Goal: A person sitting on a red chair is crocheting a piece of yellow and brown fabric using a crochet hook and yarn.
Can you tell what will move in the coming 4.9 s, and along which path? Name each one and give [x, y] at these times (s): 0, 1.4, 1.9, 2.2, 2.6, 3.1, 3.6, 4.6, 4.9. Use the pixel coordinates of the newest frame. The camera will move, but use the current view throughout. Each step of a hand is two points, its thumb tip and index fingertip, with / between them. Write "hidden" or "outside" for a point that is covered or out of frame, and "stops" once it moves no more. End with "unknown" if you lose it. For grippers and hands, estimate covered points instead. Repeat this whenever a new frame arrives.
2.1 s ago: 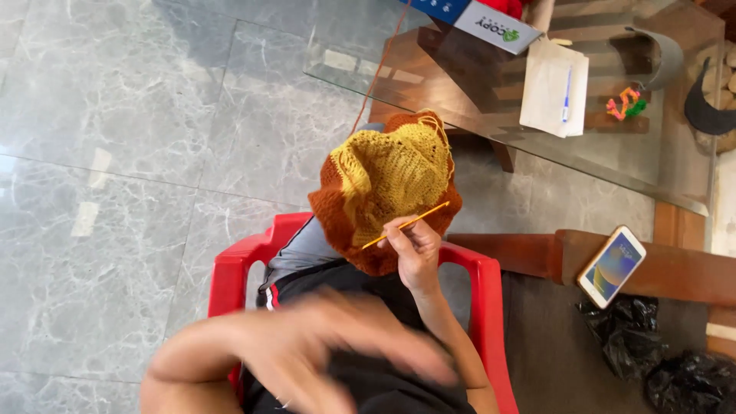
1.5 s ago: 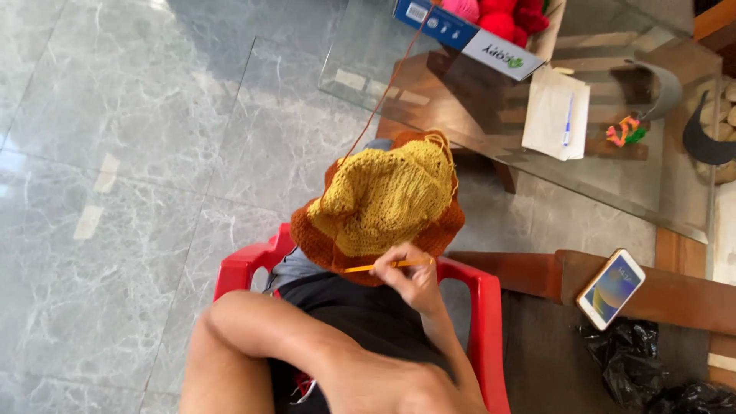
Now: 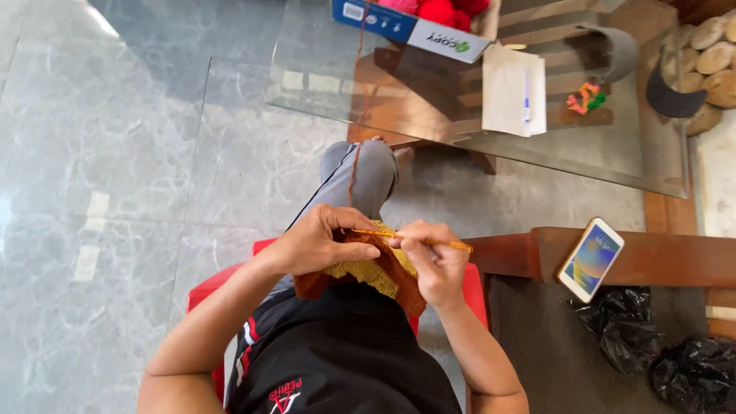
yellow and brown crocheted fabric: [366, 270] [417, 236] [411, 228] [406, 203] [337, 219] [334, 227] [332, 233] [328, 224] [329, 224]
golden crochet hook: [412, 238] [455, 228] [441, 236] [435, 240] [427, 245] [427, 233] [426, 241] [409, 244] [371, 235]
left hand: [381, 257]/[386, 240] [319, 199]/[274, 217] [355, 199]/[348, 198] [374, 229]/[367, 215] [391, 253]/[388, 178] [373, 250]/[357, 178] [372, 257]/[339, 174] [371, 254]/[317, 183] [369, 253]/[333, 186]
right hand: [400, 240]/[402, 237] [447, 237]/[446, 221] [409, 251]/[396, 238] [391, 250]/[372, 231] [423, 249]/[424, 245] [439, 233]/[423, 233] [413, 239]/[414, 240] [400, 242]/[392, 236] [382, 250]/[375, 241]

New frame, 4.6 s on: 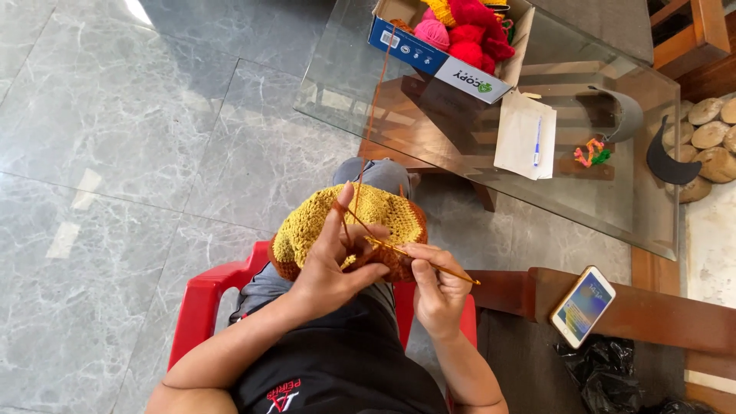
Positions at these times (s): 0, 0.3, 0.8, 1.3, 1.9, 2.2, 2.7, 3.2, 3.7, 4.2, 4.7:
yellow and brown crocheted fabric: [347, 230] [348, 231] [343, 235] [344, 240] [351, 242] [410, 279] [352, 269] [359, 275] [358, 276] [360, 276] [350, 273]
golden crochet hook: [423, 261] [389, 247] [426, 281] [444, 288] [444, 265] [517, 296] [461, 223] [423, 244] [434, 238] [425, 276] [427, 279]
left hand: [386, 265]/[346, 188] [385, 264]/[360, 194] [380, 290]/[382, 210] [363, 283]/[385, 229] [379, 275]/[402, 210] [420, 240]/[442, 189] [363, 217]/[403, 161] [390, 247]/[395, 194] [377, 250]/[387, 216] [376, 240]/[381, 201] [370, 250]/[372, 200]
right hand: [415, 258]/[408, 251] [398, 263]/[392, 253] [423, 279]/[412, 275] [449, 289]/[438, 283] [440, 264]/[429, 262] [471, 277]/[452, 265] [450, 216]/[436, 212] [428, 241]/[415, 242] [447, 235]/[435, 237] [412, 260]/[393, 253] [419, 281]/[405, 263]

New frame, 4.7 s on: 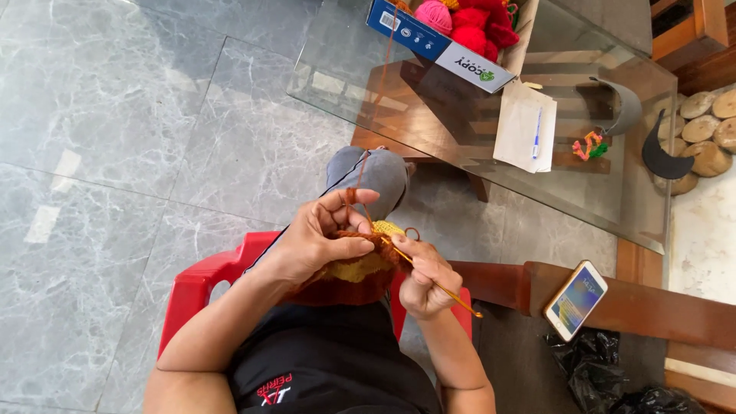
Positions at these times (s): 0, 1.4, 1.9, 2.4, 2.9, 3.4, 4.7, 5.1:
golden crochet hook: [430, 277] [432, 243] [407, 245] [455, 261] [405, 254] [439, 281] [447, 294] [454, 257]
left hand: [372, 248]/[374, 195] [357, 254]/[364, 249] [401, 256]/[373, 178] [378, 243]/[380, 196] [398, 248]/[387, 186] [377, 251]/[385, 196] [371, 256]/[385, 219] [388, 247]/[393, 211]
right hand: [422, 280]/[407, 260] [438, 242]/[426, 242] [400, 259]/[400, 257] [455, 265]/[443, 256] [399, 257]/[399, 257] [429, 284]/[425, 270] [439, 296]/[431, 284] [461, 259]/[449, 253]

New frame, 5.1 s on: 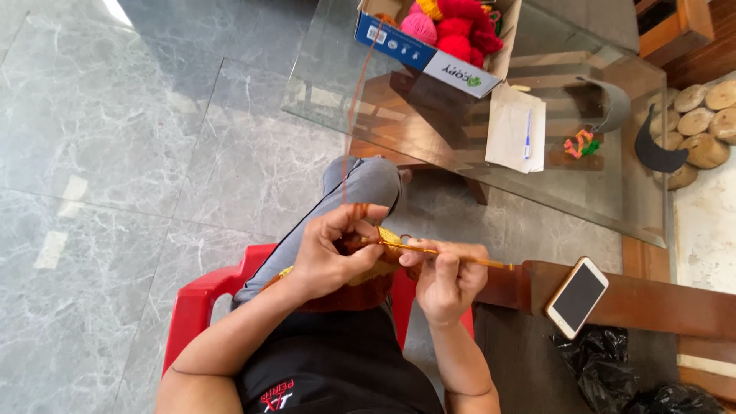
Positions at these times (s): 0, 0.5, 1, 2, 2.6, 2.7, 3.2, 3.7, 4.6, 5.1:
golden crochet hook: [444, 254] [471, 261] [441, 257] [389, 251] [393, 260] [389, 260] [383, 258] [382, 256] stops
left hand: [380, 249]/[384, 213] [381, 250]/[382, 209] [379, 242]/[381, 220] [384, 251]/[386, 240] [380, 254]/[389, 226] [374, 254]/[388, 228] [361, 255]/[382, 232] [373, 245]/[375, 234] [378, 245]/[378, 238] [371, 246]/[377, 243]
right hand: [451, 256]/[439, 251] [469, 264]/[456, 254] [448, 263]/[438, 256] [395, 243]/[390, 247] [393, 245]/[387, 242] [389, 247]/[383, 244] [384, 245]/[379, 242] [393, 240]/[387, 236] [387, 244]/[383, 239] [386, 246]/[381, 242]

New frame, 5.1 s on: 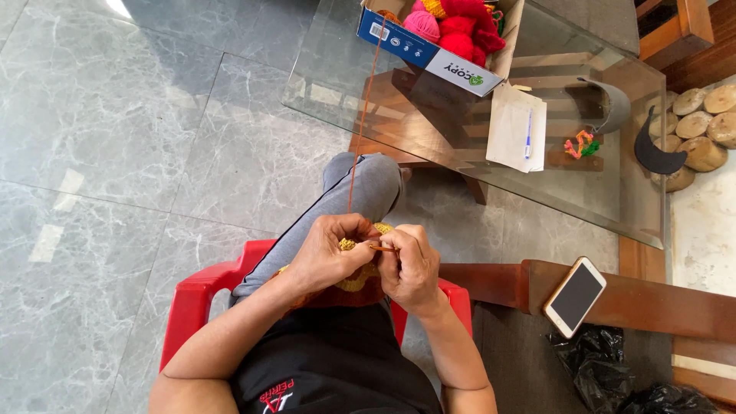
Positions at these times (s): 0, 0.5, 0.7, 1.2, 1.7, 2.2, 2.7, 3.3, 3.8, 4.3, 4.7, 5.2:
golden crochet hook: [383, 248] [451, 257] [481, 261] [430, 254] [420, 259] [411, 270] [412, 244] [421, 240] [430, 242] [479, 243] [398, 236] [397, 235]
left hand: [374, 244]/[379, 240] [373, 243]/[374, 239] [367, 232]/[368, 229] [368, 230]/[371, 219] [365, 229]/[367, 219] [366, 236]/[366, 224] [370, 246]/[336, 171] [335, 226]/[341, 204] [387, 253]/[371, 183] [380, 240]/[362, 180] [380, 244]/[364, 179] [381, 246]/[382, 189]
right hand: [389, 244]/[383, 239] [421, 240]/[407, 235] [495, 261]/[448, 241] [408, 247]/[398, 239] [398, 249]/[390, 243] [381, 259]/[376, 246] [407, 245]/[393, 230] [414, 238]/[400, 228] [414, 236]/[406, 223] [473, 243]/[443, 240] [394, 240]/[392, 230] [401, 234]/[395, 233]

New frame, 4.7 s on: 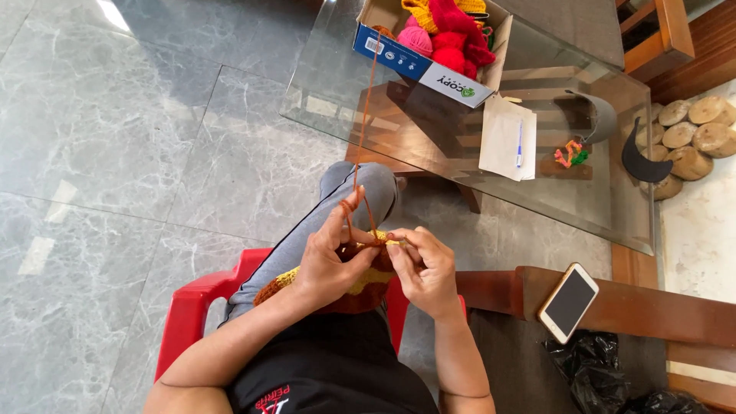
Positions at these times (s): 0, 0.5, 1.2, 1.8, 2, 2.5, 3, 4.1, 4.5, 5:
yellow and brown crocheted fabric: [354, 283] [356, 281] [357, 279] [353, 281] [346, 276] [333, 280] [331, 281] [342, 280] [342, 282] [352, 277]
golden crochet hook: [393, 243] [393, 242] [414, 234] [392, 241] [386, 243] [392, 242] [394, 244] [378, 238] [380, 239] [479, 253]
left hand: [376, 251]/[360, 187] [377, 253]/[377, 197] [369, 246]/[353, 178] [370, 232]/[341, 167] [358, 214]/[327, 160] [322, 197]/[284, 148] [321, 215]/[287, 152] [368, 246]/[359, 184] [372, 248]/[366, 188] [366, 239]/[364, 216]
right hand: [389, 247]/[387, 237] [397, 241]/[390, 240] [394, 237]/[386, 228] [386, 236]/[381, 246] [371, 250]/[378, 233] [362, 252]/[379, 222] [365, 251]/[376, 225] [377, 237]/[369, 230] [380, 239]/[375, 236] [460, 239]/[431, 243]

